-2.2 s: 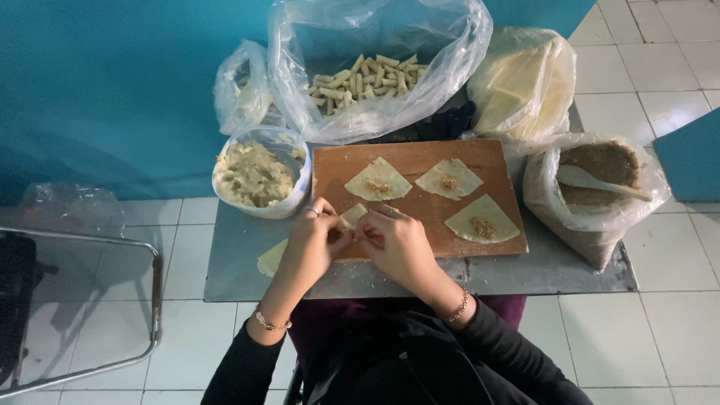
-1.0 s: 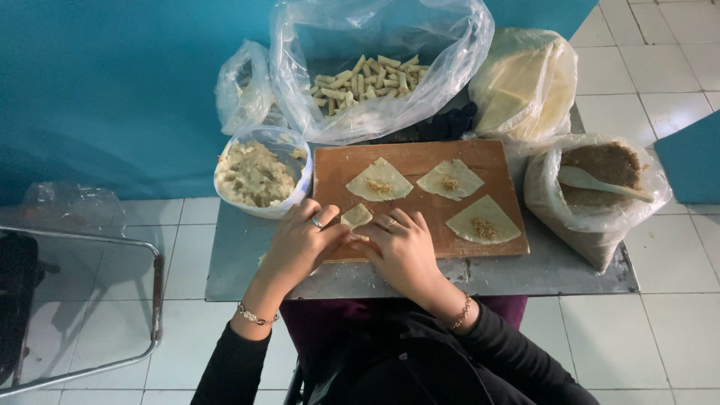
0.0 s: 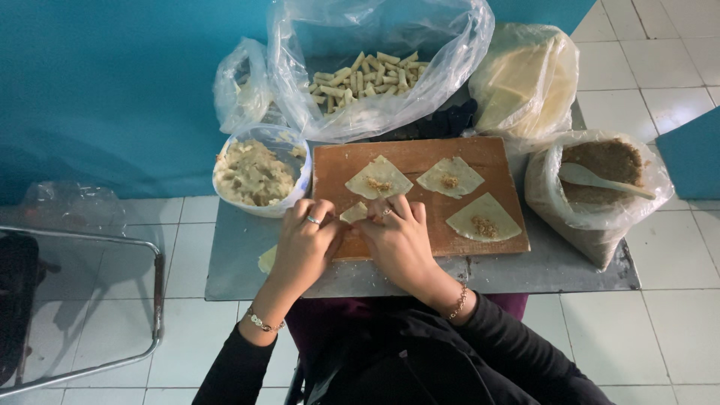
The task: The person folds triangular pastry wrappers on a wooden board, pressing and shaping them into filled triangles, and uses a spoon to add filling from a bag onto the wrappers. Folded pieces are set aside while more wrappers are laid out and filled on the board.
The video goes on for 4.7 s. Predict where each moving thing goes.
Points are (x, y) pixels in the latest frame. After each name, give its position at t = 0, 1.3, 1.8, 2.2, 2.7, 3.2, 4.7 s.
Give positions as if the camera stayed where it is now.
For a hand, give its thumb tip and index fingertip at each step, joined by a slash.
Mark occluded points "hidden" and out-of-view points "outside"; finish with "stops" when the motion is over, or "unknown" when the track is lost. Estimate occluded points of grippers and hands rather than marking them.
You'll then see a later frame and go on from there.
filled pastry wrapper: (354, 215) (353, 211) (354, 206) (355, 199) (353, 196) (363, 81) hidden
left hand: (345, 234)/(345, 228) (344, 227)/(348, 216) (342, 219)/(344, 199) (339, 217)/(353, 195) (292, 210)/(298, 194) (310, 213)/(312, 199) (368, 177)/(364, 173)
right hand: (359, 232)/(354, 224) (365, 227)/(357, 216) (373, 228)/(359, 205) (378, 228)/(362, 198) (363, 207)/(356, 187) (367, 98)/(382, 83) (399, 181)/(404, 172)

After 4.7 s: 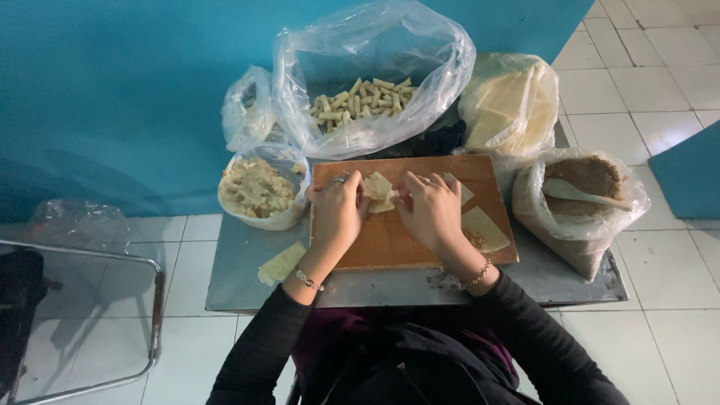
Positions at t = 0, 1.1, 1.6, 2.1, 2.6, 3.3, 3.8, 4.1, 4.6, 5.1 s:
left hand: (366, 194)/(361, 190) (365, 218)/(371, 198) (367, 201)/(369, 196) (374, 193)/(365, 191) (362, 203)/(365, 195) (365, 199)/(366, 188) (365, 196)/(363, 194) (366, 193)/(364, 192) (365, 190)/(369, 186) (362, 188)/(369, 177)
right hand: (395, 198)/(400, 189) (387, 208)/(380, 172) (383, 209)/(376, 178) (382, 197)/(381, 191) (391, 202)/(382, 195) (381, 199)/(379, 197) (387, 203)/(381, 191) (382, 199)/(378, 194) (383, 192)/(378, 184) (392, 198)/(380, 177)

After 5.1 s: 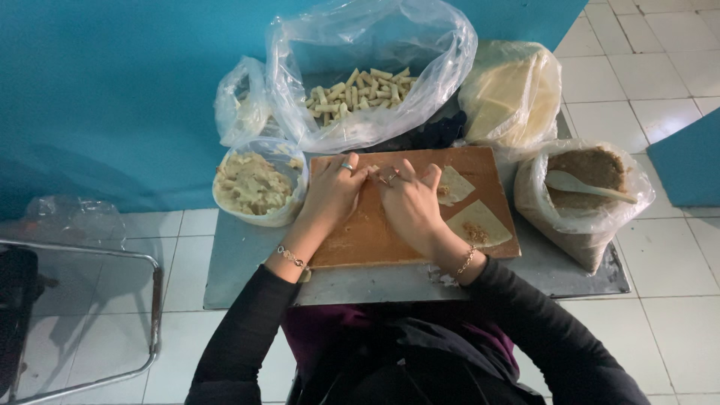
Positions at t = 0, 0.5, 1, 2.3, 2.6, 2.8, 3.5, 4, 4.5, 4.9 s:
filled pastry wrapper: (372, 171) (371, 162) (374, 159) (338, 215) (299, 222) (240, 230) (241, 227) (291, 226) (309, 229) (308, 233)
left hand: (361, 181)/(368, 170) (365, 175)/(368, 164) (368, 162)/(366, 152) (338, 228)/(332, 216) (296, 229)/(289, 216) (240, 237)/(230, 228) (239, 235)/(230, 228) (292, 235)/(283, 220) (304, 239)/(298, 222) (306, 240)/(300, 240)
right hand: (390, 191)/(378, 170) (387, 177)/(381, 157) (392, 171)/(379, 151) (355, 212)/(334, 191) (334, 204)/(317, 188) (330, 206)/(311, 190) (306, 214)/(281, 186) (346, 238)/(341, 205) (351, 248)/(351, 220) (349, 247)/(350, 241)

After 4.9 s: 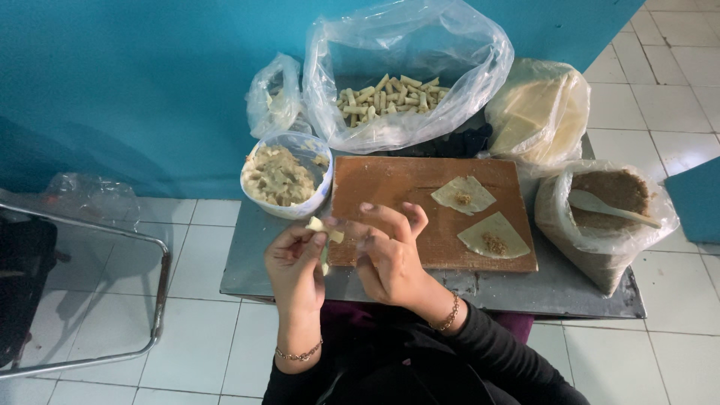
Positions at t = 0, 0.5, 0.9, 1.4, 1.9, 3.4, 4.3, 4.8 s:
filled pastry wrapper: (324, 230) (332, 230) (328, 228) (335, 232) (335, 236) (341, 237) stops
left hand: (322, 237)/(316, 236) (325, 239)/(323, 231) (327, 240)/(322, 233) (334, 240)/(327, 232) (334, 243)/(329, 235) (342, 245)/(337, 232) (348, 248)/(340, 240) (346, 250)/(340, 240)
right hand: (364, 246)/(368, 240) (370, 248)/(384, 236) (369, 254)/(376, 250) (374, 254)/(370, 255) (376, 241)/(371, 245) (385, 251)/(356, 236) (377, 273)/(379, 273) (382, 275)/(382, 268)

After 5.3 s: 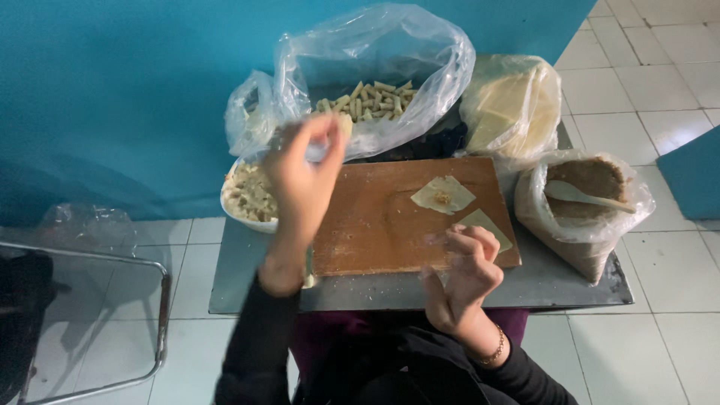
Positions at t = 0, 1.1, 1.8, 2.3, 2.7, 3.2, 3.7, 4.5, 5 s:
left hand: (337, 139)/(331, 127) (441, 240)/(437, 234) (465, 246)/(481, 219) (461, 244)/(474, 228) (458, 248)/(462, 242) (467, 245)/(469, 237) (470, 242)/(460, 239) (454, 235)/(454, 236) (465, 245)/(459, 233)
right hand: (427, 264)/(453, 247) (496, 249)/(501, 241) (490, 246)/(495, 224) (485, 253)/(495, 215) (480, 261)/(496, 217) (483, 251)/(486, 222) (480, 240)/(477, 207) (483, 241)/(482, 234) (474, 250)/(479, 240)

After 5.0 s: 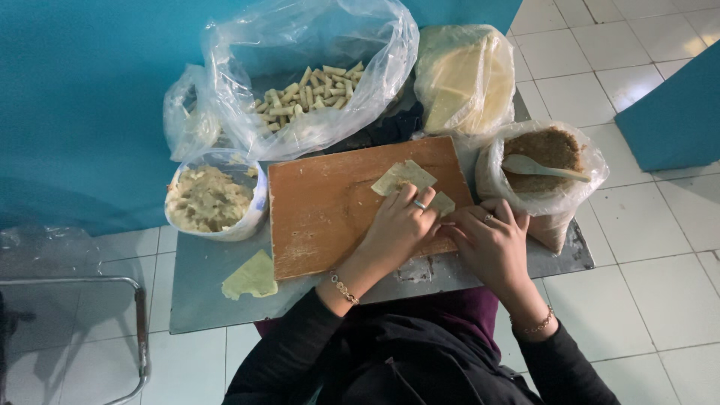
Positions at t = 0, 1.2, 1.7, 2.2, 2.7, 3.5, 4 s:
filled pastry wrapper: (442, 207) (442, 204) (441, 202) (443, 201) (442, 195) (439, 183) (442, 181)
left hand: (435, 226)/(428, 215) (429, 220)/(434, 211) (423, 212)/(422, 215) (426, 212)/(425, 209) (427, 206)/(431, 198) (424, 192)/(430, 172) (365, 229)/(373, 212)
right hand: (444, 231)/(448, 220) (451, 219)/(452, 206) (452, 218)/(446, 209) (448, 216)/(449, 205) (456, 218)/(445, 192) (451, 210)/(446, 178) (444, 186)/(444, 174)

